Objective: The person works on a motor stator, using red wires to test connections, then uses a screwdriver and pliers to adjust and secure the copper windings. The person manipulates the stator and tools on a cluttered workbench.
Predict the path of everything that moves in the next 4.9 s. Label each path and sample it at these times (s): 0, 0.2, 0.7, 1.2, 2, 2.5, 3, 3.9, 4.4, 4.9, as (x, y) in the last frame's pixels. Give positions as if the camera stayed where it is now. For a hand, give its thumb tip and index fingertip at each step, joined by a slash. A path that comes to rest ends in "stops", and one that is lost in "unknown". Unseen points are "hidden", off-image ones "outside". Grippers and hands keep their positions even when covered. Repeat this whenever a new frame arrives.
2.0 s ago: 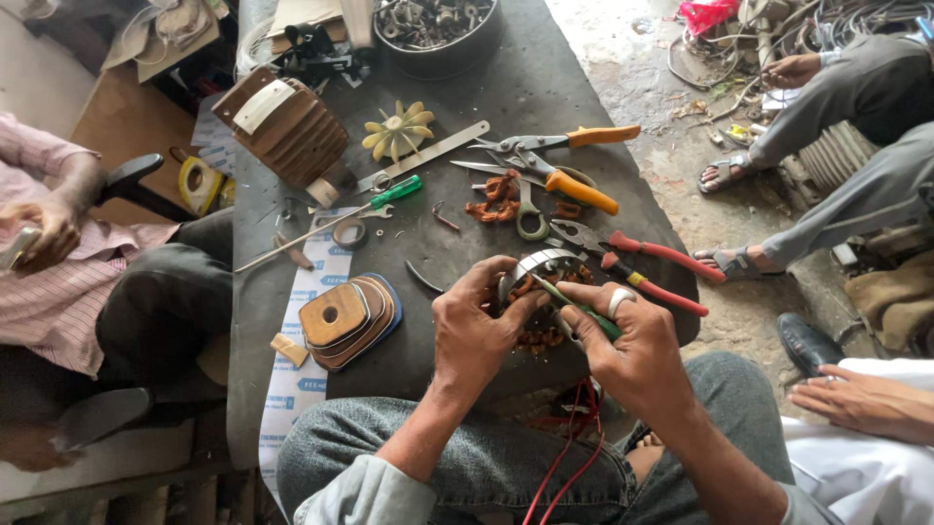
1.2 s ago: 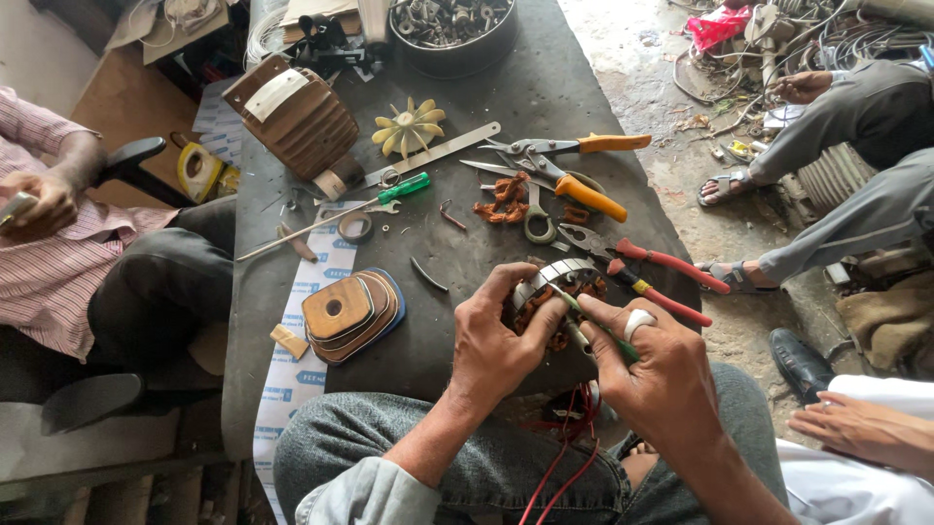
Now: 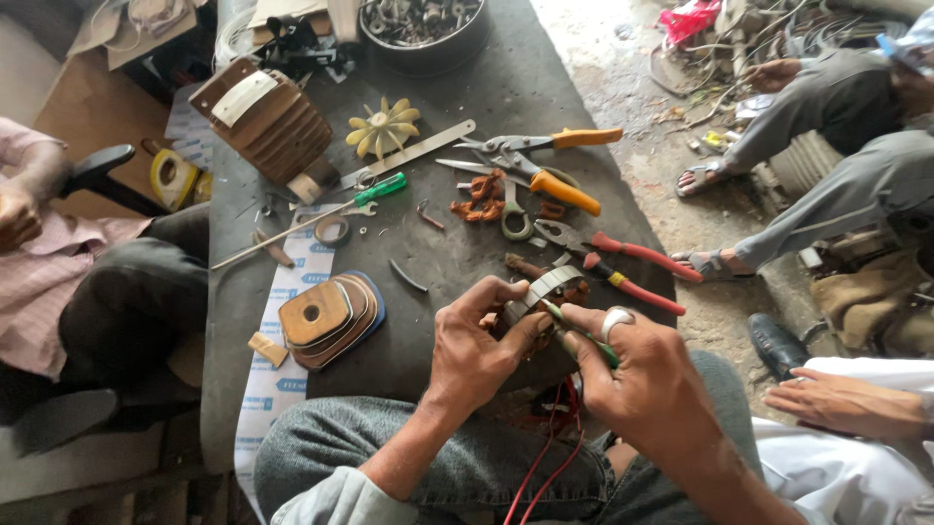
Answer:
copper-wound motor stator: (547, 299) (547, 300) (534, 302) (539, 303) (537, 301) (540, 282) (516, 314) (514, 302) (503, 320) (482, 301)
small green screwdriver: (581, 334) (567, 333) (580, 331) (562, 320) hidden hidden (555, 266) (539, 261) stops
left hand: (545, 317)/(527, 292) (545, 317)/(527, 293) (545, 316)/(526, 281) (545, 316)/(532, 285) (514, 293)/(467, 241) (518, 294)/(473, 232) (506, 328)/(478, 244) (475, 308)/(474, 290) (479, 296)/(477, 262) (472, 280)/(455, 256)
right hand: (568, 344)/(561, 309) (566, 342)/(562, 304) (565, 336)/(559, 305) (570, 330)/(564, 304) (795, 426)/(755, 400) (790, 388)/(783, 351) (579, 271)/(572, 235) (551, 344)/(556, 336) (547, 367)/(543, 362) (633, 292)/(636, 268)

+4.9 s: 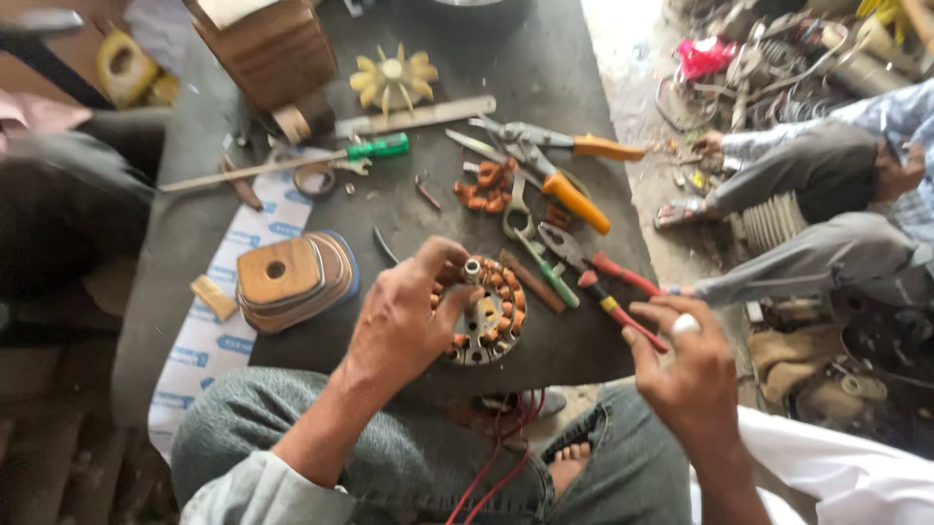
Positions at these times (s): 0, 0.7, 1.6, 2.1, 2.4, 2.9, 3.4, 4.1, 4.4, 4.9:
copper-wound motor stator: (479, 311) (476, 318) (490, 329) (483, 320) (480, 318) (493, 314) (473, 292) (493, 269) (478, 273) (472, 270)
orange-handled tin snips: (547, 157) (552, 161) (545, 502) (591, 474) (624, 383) (560, 264) (558, 249) stops
left hand: (472, 286)/(460, 255) (473, 403)/(465, 254) (438, 368)/(518, 293) (459, 401)/(487, 356) (467, 382)/(511, 347) (492, 376)/(505, 339) (484, 337)/(474, 289) (493, 300)/(486, 270) (486, 296)/(478, 274) (475, 293)/(468, 266)
right hand: (626, 332)/(636, 309) (581, 229)/(581, 135) outside/(552, 520) outside/(593, 480) (612, 475)/(653, 377) (561, 330)/(579, 292) (492, 325)/(506, 307) (511, 288)/(513, 285) (494, 282)/(505, 284) (482, 286)/(494, 278)

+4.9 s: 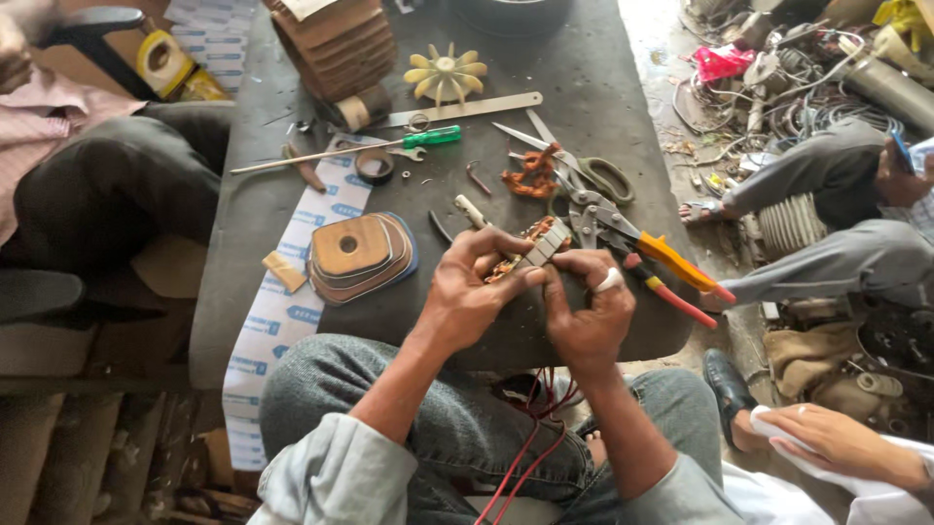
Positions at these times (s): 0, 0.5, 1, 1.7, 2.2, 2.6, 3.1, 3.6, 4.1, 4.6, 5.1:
copper-wound motor stator: (534, 251) (538, 248) (540, 237) (537, 245) (538, 246) (510, 251) (516, 247) (514, 243) (518, 239) (524, 240) (517, 245)
left hand: (538, 273)/(528, 247) (535, 272)/(534, 241) (524, 263)/(521, 240) (529, 261)/(531, 247) (523, 254)/(528, 236) (495, 230)/(503, 216) (493, 226)/(502, 215) (505, 234)/(511, 221) stops
right hand: (543, 267)/(557, 259) (550, 263)/(562, 259) (544, 262)/(559, 256) (561, 295)/(575, 270) (551, 266)/(550, 261) (618, 422)/(622, 388) (531, 297)/(547, 223) (543, 291)/(527, 253) (533, 286)/(530, 234) (537, 295)/(529, 250) (555, 238)/(557, 217)

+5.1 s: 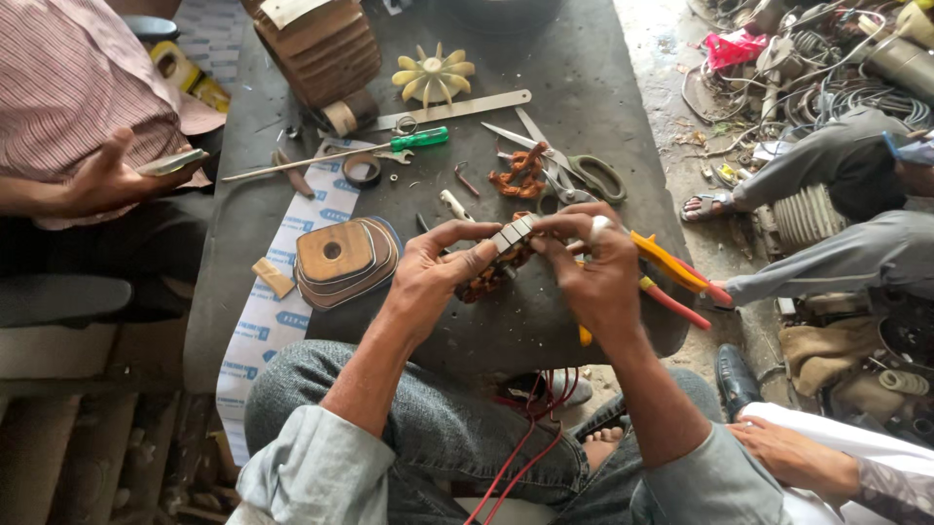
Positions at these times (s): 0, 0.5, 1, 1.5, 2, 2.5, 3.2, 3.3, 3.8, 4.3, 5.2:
copper-wound motor stator: (501, 252) (503, 244) (498, 260) (486, 250) (492, 289) (501, 303) (506, 296) stops
orange-handled tin snips: (606, 230) (591, 218) (593, 239) (706, 357) (621, 465) (598, 455) (589, 422) (592, 420) (582, 416) (565, 397) (567, 398)
left hand: (487, 249)/(499, 232) (489, 248)/(498, 230) (482, 251)/(472, 212) (454, 222)/(449, 205) (516, 340)/(504, 276) (490, 358)/(517, 261) (467, 353)/(520, 246) (466, 352)/(519, 246) (468, 350)/(518, 247) (469, 353)/(520, 251) (474, 357)/(518, 256)
right hand: (539, 245)/(541, 224) (573, 277)/(598, 237) (580, 316)/(642, 225) (748, 464)/(683, 369) outside/(617, 478) outside/(599, 474) (627, 506)/(597, 431) (628, 505)/(597, 430) (609, 491)/(586, 417) (566, 463)/(571, 425) (587, 477)/(574, 446)

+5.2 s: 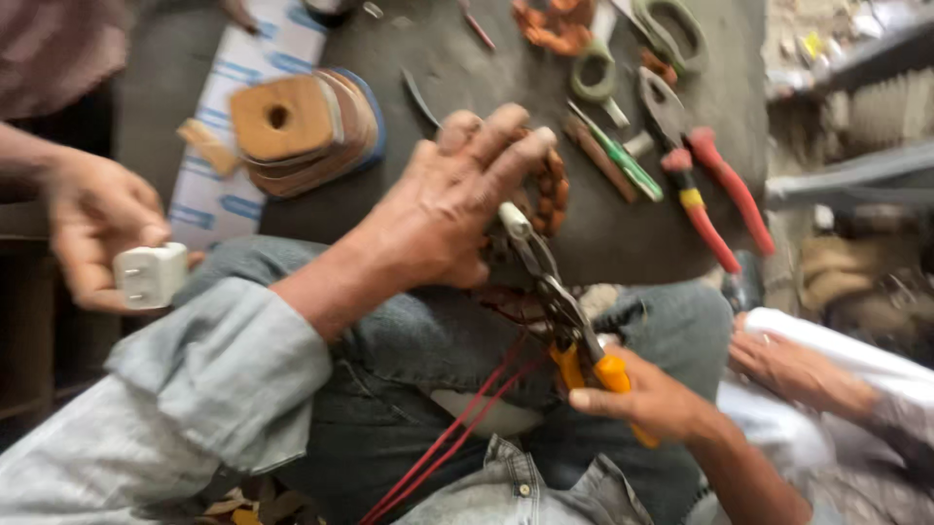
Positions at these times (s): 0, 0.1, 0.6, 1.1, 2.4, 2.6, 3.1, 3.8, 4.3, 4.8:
copper-wound motor stator: (520, 197) (531, 219) (535, 221) (544, 221) (525, 209) (528, 209) (520, 204) stops
orange-handled tin snips: (569, 321) (577, 340) (635, 415) (687, 348) (580, 348) (583, 342) (567, 318) (555, 319) (561, 316) (552, 314)
left hand: (469, 269)/(547, 146) (478, 273)/(553, 153) (495, 276)/(577, 151) (506, 279)/(583, 150) (480, 272)/(557, 147) (483, 272)/(555, 146) (473, 272)/(551, 143) (472, 277)/(557, 148) stops
right hand: (574, 406)/(567, 370) (586, 424)/(569, 372) (634, 440)/(729, 398) (622, 451)/(654, 321) (582, 428)/(579, 351) (590, 412)/(586, 354) (559, 381)/(575, 361) (543, 375)/(570, 352) (552, 382)/(559, 356) (533, 378)/(555, 349)

